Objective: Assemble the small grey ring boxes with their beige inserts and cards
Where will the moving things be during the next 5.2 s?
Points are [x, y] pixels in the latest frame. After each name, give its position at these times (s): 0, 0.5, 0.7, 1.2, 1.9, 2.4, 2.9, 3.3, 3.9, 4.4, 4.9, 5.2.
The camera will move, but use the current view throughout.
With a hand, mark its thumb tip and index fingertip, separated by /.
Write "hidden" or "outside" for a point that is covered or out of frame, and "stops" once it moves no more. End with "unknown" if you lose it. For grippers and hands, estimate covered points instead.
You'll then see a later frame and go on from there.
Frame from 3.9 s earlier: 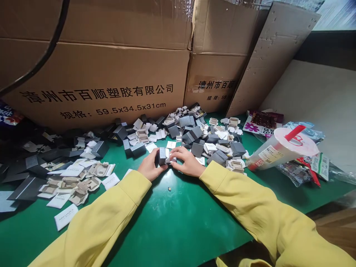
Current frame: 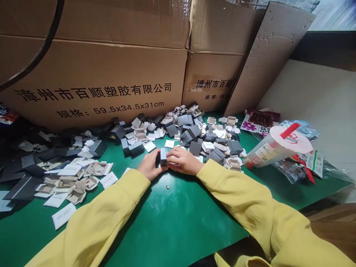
beige ring box insert: hidden hidden hidden hidden [171, 155] [170, 157] [172, 160] [173, 163] [173, 161] [172, 165] stops
left hand: [168, 167]/[165, 154] [168, 167]/[167, 157] [169, 167]/[168, 157] [168, 168]/[167, 155] [166, 163]/[164, 150] [168, 163]/[164, 151] [168, 168]/[165, 155] [169, 169]/[166, 156] [167, 161]/[163, 146] [167, 165]/[166, 153] [168, 167]/[166, 157] [166, 164]/[166, 152]
right hand: [168, 166]/[167, 164] [168, 167]/[168, 166] [168, 168]/[169, 167] [171, 169]/[166, 166] [173, 158]/[169, 147] [171, 160]/[169, 151] [169, 169]/[166, 160] [168, 169]/[167, 162] [168, 165]/[167, 158] [168, 169]/[168, 163] [167, 171]/[167, 165] [167, 171]/[165, 163]

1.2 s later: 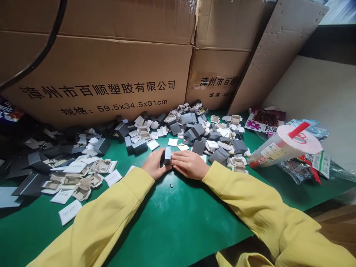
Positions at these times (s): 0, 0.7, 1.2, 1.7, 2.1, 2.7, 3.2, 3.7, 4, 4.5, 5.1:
beige ring box insert: hidden [175, 154] [174, 155] [175, 159] [177, 161] [176, 159] [175, 163] [175, 166] [174, 165] [173, 165] [171, 164]
left hand: [172, 167]/[170, 153] [169, 161]/[167, 148] [172, 162]/[168, 149] [171, 166]/[168, 153] [173, 168]/[169, 154] [170, 159]/[166, 144] [171, 163]/[169, 152] [171, 166]/[169, 155] [170, 163]/[169, 151] [170, 161]/[169, 150] [170, 160]/[168, 148]
right hand: [175, 167]/[170, 165] [176, 156]/[173, 145] [175, 158]/[173, 149] [173, 168]/[170, 158] [172, 168]/[171, 160] [172, 163]/[171, 156] [171, 167]/[171, 161] [171, 170]/[171, 164] [170, 169]/[169, 161] [171, 167]/[169, 158] [172, 158]/[169, 153]

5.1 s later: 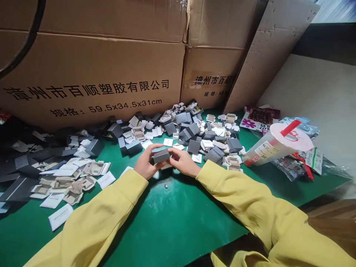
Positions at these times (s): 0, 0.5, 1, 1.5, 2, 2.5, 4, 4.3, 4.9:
small grey hinged ring box: [161, 156] [165, 157] [165, 153] [164, 150] [163, 152] [162, 153] [164, 153] [163, 150] [167, 147]
left hand: [165, 161]/[162, 148] [162, 160]/[161, 159] [164, 158]/[162, 153] [164, 155]/[161, 154] [166, 159]/[163, 150] [168, 160]/[163, 154] [165, 155]/[164, 153] [165, 156]/[164, 151] [164, 157]/[161, 145]
right hand: [167, 159]/[163, 153] [168, 159]/[170, 158] [166, 156]/[166, 153] [166, 156]/[164, 152] [166, 155]/[164, 150] [167, 157]/[165, 153] [166, 153]/[165, 153] [166, 155]/[163, 148] [169, 156]/[163, 153]

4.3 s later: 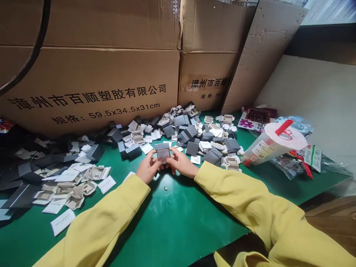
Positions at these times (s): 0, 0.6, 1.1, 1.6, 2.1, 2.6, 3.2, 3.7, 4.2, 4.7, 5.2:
small grey hinged ring box: [162, 153] [166, 150] [167, 151] [168, 151] [168, 152] [171, 156] [169, 154] [171, 155] [199, 114] [181, 121] [181, 121]
left hand: [164, 159]/[163, 154] [163, 160]/[160, 148] [163, 161]/[162, 149] [166, 163]/[163, 149] [166, 164]/[164, 149] [167, 167]/[166, 151] [166, 165]/[164, 151] [166, 164]/[166, 148] [196, 125]/[194, 106] [157, 158]/[159, 149] [138, 154]/[134, 147]
right hand: [165, 158]/[162, 151] [167, 159]/[162, 156] [166, 158]/[165, 154] [165, 161]/[165, 155] [166, 163]/[167, 154] [169, 161]/[168, 153] [170, 153]/[171, 153] [170, 163]/[168, 152] [204, 120]/[203, 117] [202, 130]/[192, 118] [170, 162]/[164, 157]

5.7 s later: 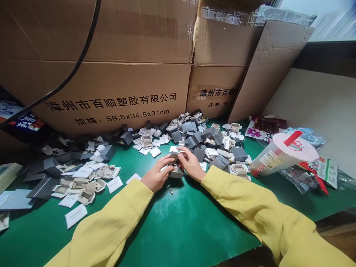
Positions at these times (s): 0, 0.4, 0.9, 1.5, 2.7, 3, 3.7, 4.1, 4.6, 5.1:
small grey hinged ring box: [176, 165] [166, 172] [160, 166] [159, 169] [162, 165] [161, 165] [161, 166] [153, 160] [158, 163] [158, 163]
beige ring box insert: hidden hidden hidden [164, 142] [167, 147] [166, 147] [170, 151] [163, 152] [161, 161] [159, 164]
left hand: [166, 172]/[175, 171] [167, 168]/[170, 159] [161, 158]/[159, 152] [159, 160]/[160, 153] [154, 153]/[164, 154] [154, 153]/[164, 154] [153, 152]/[164, 155] [147, 151]/[151, 145] [151, 153]/[156, 150] [156, 155]/[157, 152]
right hand: [178, 155]/[176, 150] [173, 165]/[169, 160] [166, 149]/[163, 141] [168, 148]/[161, 138] [172, 152]/[168, 147] [168, 151]/[166, 149] [174, 144]/[173, 147] [168, 150]/[168, 148] [165, 156]/[164, 156] [163, 159]/[161, 160]

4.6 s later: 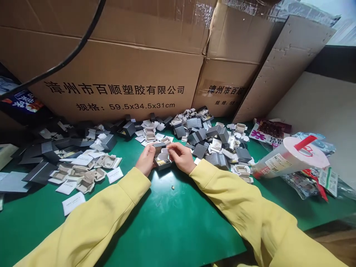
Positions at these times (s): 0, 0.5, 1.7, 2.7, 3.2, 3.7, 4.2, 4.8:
beige ring box insert: [164, 155] [162, 158] [166, 164] [162, 159] stops
left hand: [155, 146]/[159, 143] [159, 148]/[160, 145] [163, 164]/[166, 149] [167, 159]/[162, 147] [163, 156]/[157, 144] [165, 157]/[159, 146] [164, 157]/[160, 146] [161, 149]/[160, 144]
right hand: [170, 150]/[168, 150] [167, 153]/[164, 154] [166, 155]/[167, 156] [162, 158]/[163, 157] [171, 148]/[171, 151] [180, 150]/[179, 151] [174, 151]/[169, 148] [174, 145]/[171, 133]

